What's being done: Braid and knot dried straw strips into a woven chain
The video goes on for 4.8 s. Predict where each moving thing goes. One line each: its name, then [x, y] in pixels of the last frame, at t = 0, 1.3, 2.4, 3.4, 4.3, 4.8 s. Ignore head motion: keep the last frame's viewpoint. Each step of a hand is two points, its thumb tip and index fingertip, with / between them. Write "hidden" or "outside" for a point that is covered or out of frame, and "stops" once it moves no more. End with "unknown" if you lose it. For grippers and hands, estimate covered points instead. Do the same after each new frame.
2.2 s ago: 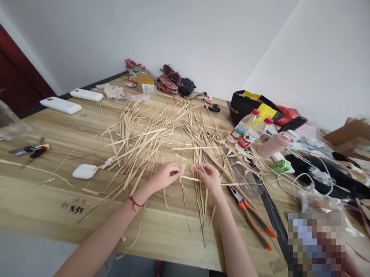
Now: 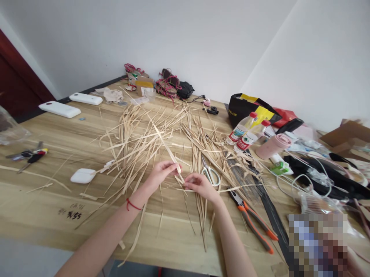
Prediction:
left hand: [179, 165]/[180, 168] [177, 165]/[180, 166] [178, 165]/[180, 166] [181, 169]/[182, 170] [185, 172]/[184, 174] [185, 172]/[183, 175]
right hand: [185, 186]/[185, 183] [184, 184]/[186, 178] [184, 180]/[184, 178] [183, 181]/[187, 172] [185, 180]/[185, 179] [186, 179]/[187, 175]

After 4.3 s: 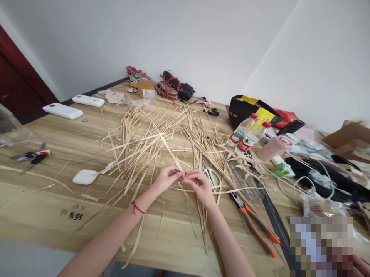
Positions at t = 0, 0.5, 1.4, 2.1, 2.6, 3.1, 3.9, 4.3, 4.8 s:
right hand: [186, 181]/[186, 181] [187, 181]/[188, 177] [185, 185]/[183, 183] [185, 176]/[179, 185] [182, 184]/[183, 188] [182, 186]/[180, 183] [179, 185]/[182, 190] [180, 188]/[179, 185] [180, 183]/[183, 188]

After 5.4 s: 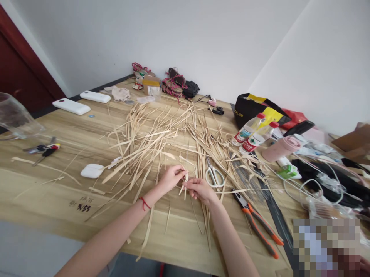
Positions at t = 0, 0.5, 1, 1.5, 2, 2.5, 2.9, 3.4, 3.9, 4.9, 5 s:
long folded straw strip: [174, 158] [174, 158] [174, 159] [174, 158] [186, 154] [192, 156] [185, 156] [176, 155] [177, 149] stops
short straw piece: hidden hidden hidden hidden hidden hidden hidden [194, 173] [192, 173] [187, 173] [180, 169]
left hand: [188, 173]/[188, 176] [188, 172]/[187, 175] [187, 172]/[187, 176] [187, 171]/[186, 174] [188, 176]/[187, 168] [188, 177]/[185, 163] [184, 177]/[183, 161] [174, 164]/[169, 153] [172, 163]/[171, 156] [187, 171]/[190, 168] [185, 168]/[189, 168]
right hand: [184, 184]/[184, 188] [184, 181]/[184, 185] [184, 179]/[186, 186] [182, 181]/[182, 187] [188, 182]/[185, 183] [185, 184]/[185, 185] [188, 183]/[187, 183] [197, 174]/[196, 173] [193, 175]/[192, 166] [191, 177]/[189, 175] [187, 181]/[185, 179]

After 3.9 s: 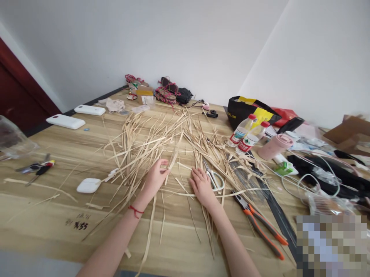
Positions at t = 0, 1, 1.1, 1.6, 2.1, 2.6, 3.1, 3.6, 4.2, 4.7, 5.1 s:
short straw piece: [190, 178] [185, 179] [178, 176] [178, 181] [180, 184] [183, 192] [187, 180] stops
left hand: [170, 170]/[169, 163] [185, 177]/[188, 174] [183, 175]/[187, 174] [183, 173]/[191, 179] [183, 174]/[193, 179] [185, 175]/[195, 177] [189, 183]/[190, 173] [188, 181]/[187, 179] [187, 178]/[185, 181] stops
right hand: [191, 180]/[190, 172] [189, 183]/[188, 181] [186, 188]/[183, 185] [184, 189]/[180, 183] [183, 192]/[180, 188] [184, 191]/[180, 187] [189, 184]/[188, 183] [188, 185]/[191, 180] [188, 183]/[188, 181] stops

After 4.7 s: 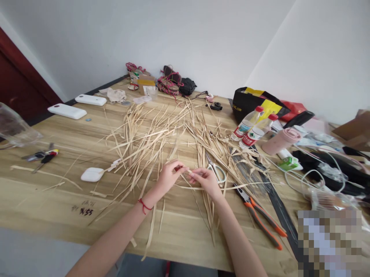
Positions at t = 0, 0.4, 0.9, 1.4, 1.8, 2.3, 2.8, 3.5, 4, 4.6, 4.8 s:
long folded straw strip: [175, 150] [175, 150] [175, 150] [175, 150] [175, 150] [175, 150] [175, 150] [175, 150] [175, 151] [198, 154] [197, 152]
left hand: [187, 169]/[185, 172] [187, 169]/[186, 172] [187, 169]/[186, 172] [186, 168]/[186, 170] [186, 168]/[184, 173] [184, 165]/[185, 170] [188, 170]/[188, 174] [172, 157]/[173, 161] [170, 164]/[168, 160] [188, 177]/[187, 173] [188, 176]/[187, 173]

